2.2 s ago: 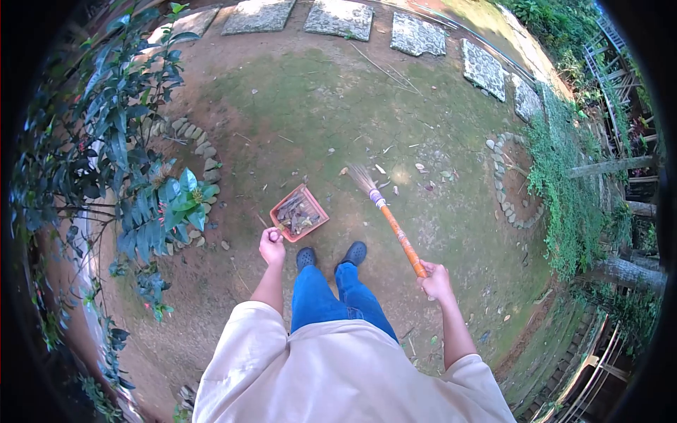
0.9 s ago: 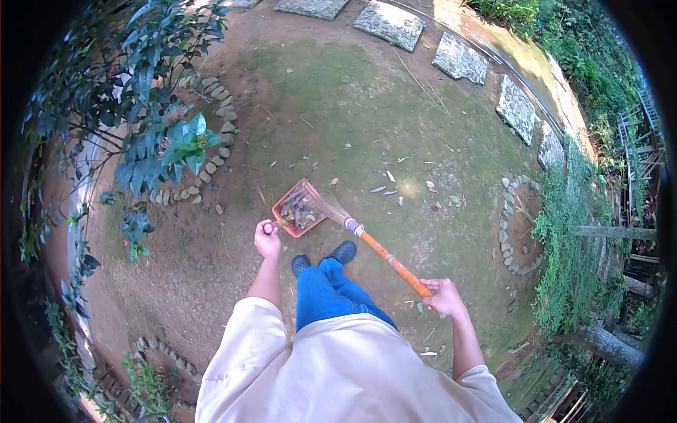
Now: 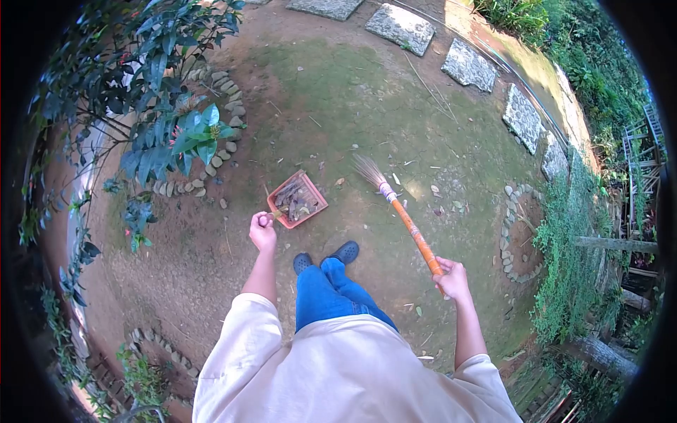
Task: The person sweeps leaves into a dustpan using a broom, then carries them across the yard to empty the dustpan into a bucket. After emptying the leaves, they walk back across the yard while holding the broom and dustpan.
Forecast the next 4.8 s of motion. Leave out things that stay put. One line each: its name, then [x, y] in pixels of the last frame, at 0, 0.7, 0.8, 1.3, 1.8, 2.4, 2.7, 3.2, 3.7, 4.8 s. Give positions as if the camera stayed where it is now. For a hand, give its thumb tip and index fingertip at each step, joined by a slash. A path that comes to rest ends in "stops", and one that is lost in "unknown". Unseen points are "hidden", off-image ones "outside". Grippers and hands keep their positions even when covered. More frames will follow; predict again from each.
stick broom with orange handle: [402, 215] [370, 238] [375, 232] [390, 206] [364, 221] [381, 207] [378, 215] [357, 241] [357, 232] [343, 227]
orange dustpan with long handle: [296, 201] [291, 206] [291, 206] [292, 204] [290, 203] [289, 203] [289, 204] [283, 215] [272, 235] hidden
left hand: [271, 223]/[265, 215] [268, 227]/[261, 221] [267, 228]/[261, 221] [267, 223]/[260, 216] [267, 224]/[262, 217] [268, 230]/[262, 224] [268, 233]/[261, 230] [263, 243]/[259, 241] [255, 257]/[250, 254] unknown
right hand: [435, 278]/[438, 259] [429, 299]/[426, 279] [430, 296]/[428, 275] [424, 264]/[427, 247] [424, 272]/[420, 254] [428, 271]/[428, 250] [418, 279]/[419, 259] [408, 314]/[409, 291] [395, 298]/[400, 276] [388, 286]/[391, 264]

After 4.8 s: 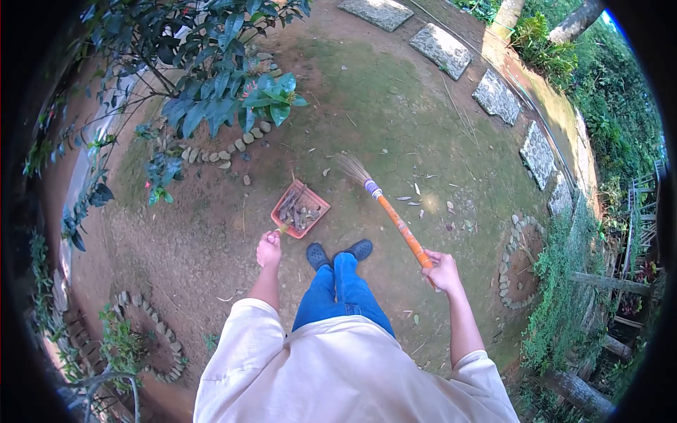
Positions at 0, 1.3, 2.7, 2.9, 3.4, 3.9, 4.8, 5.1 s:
stick broom with orange handle: [390, 213] [382, 217] [365, 203] [354, 207] [358, 229] [355, 222] [383, 229] [419, 226]
orange dustpan with long handle: hidden [297, 207] [282, 218] [281, 219] [281, 221] [273, 232] [295, 224] [325, 206]
right hand: [424, 272]/[427, 253] [425, 281]/[426, 262] [411, 255]/[410, 237] [397, 258]/[397, 240] [418, 286]/[414, 266] [406, 280]/[405, 260] [419, 295]/[421, 275] [436, 295]/[442, 277]

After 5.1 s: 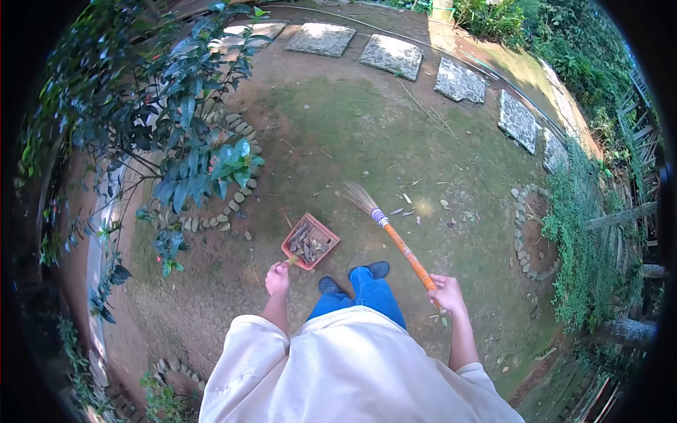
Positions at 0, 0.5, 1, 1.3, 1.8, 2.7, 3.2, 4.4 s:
stick broom with orange handle: [394, 236] [451, 228] [465, 240] [453, 241] [422, 219] [429, 251] [421, 232] [423, 220]
orange dustpan with long handle: [310, 242] [359, 203] [397, 175] [402, 164] [401, 165] [397, 178] [396, 178] [388, 168]
left hand: [285, 268]/[280, 263] [330, 219]/[323, 212] [364, 176]/[361, 170] [374, 159]/[374, 154] [378, 157]/[378, 154] [371, 166]/[372, 160] [370, 164]/[369, 158] [359, 159]/[358, 151]
right hand: [428, 295]/[432, 276] [465, 285]/[469, 274] [457, 295]/[464, 288] [434, 287]/[443, 285] [407, 273]/[416, 269] [399, 289]/[409, 290] [396, 288]/[406, 287] [407, 279]/[417, 275]

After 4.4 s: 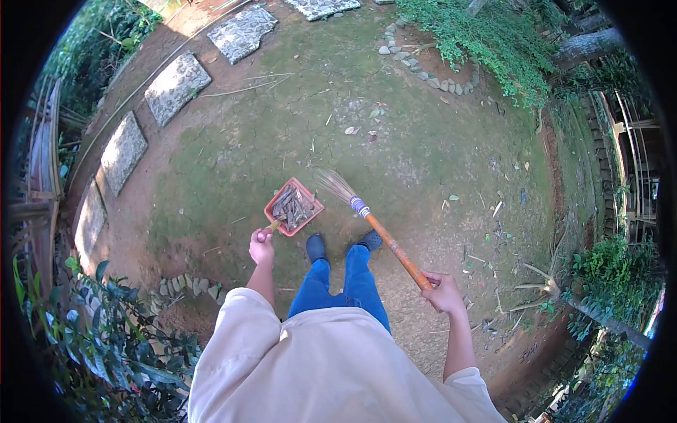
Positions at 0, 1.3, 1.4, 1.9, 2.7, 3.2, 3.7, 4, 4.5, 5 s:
stick broom with orange handle: [377, 227] [357, 219] [360, 212] [369, 167] [362, 178] [356, 149] [345, 186] [355, 168] [345, 159] [331, 189]
orange dustpan with long handle: [293, 207] [283, 206] [283, 206] [285, 189] [287, 180] [280, 188] [277, 190] [276, 191] [263, 200] [262, 202]
left hand: [269, 236]/[260, 230] [261, 229]/[253, 223] [260, 228]/[252, 222] [264, 216]/[255, 212] [268, 206]/[259, 204] [262, 214]/[253, 212] [260, 218]/[250, 217] [258, 221]/[248, 219] [250, 230]/[240, 229] [248, 233]/[239, 232]
right hand: [424, 293]/[423, 273] [421, 283]/[416, 263] [418, 278]/[416, 258] [416, 225]/[416, 205] [440, 222]/[432, 205] [409, 197]/[407, 181] [424, 221]/[415, 203] [426, 214]/[418, 196] [396, 202]/[393, 184] [412, 223]/[402, 206]

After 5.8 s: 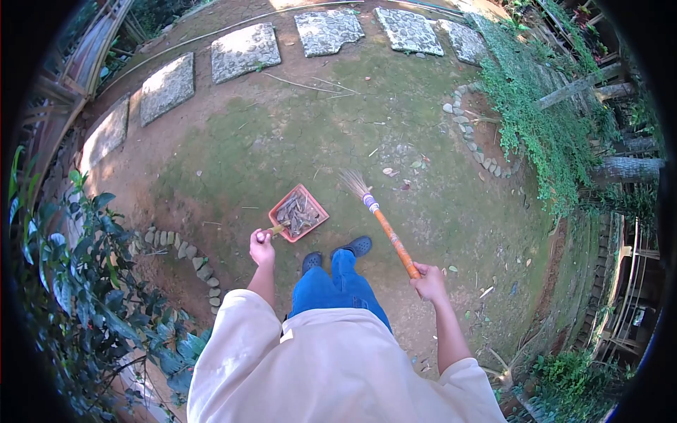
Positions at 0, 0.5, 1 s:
stick broom with orange handle: [384, 224] [378, 228] [439, 209]
orange dustpan with long handle: [297, 214] [305, 212] [333, 190]
left hand: [269, 236]/[260, 230] [273, 229]/[265, 223] [298, 197]/[289, 190]
right hand: [413, 282]/[415, 265] [426, 296]/[425, 276] [460, 277]/[462, 262]

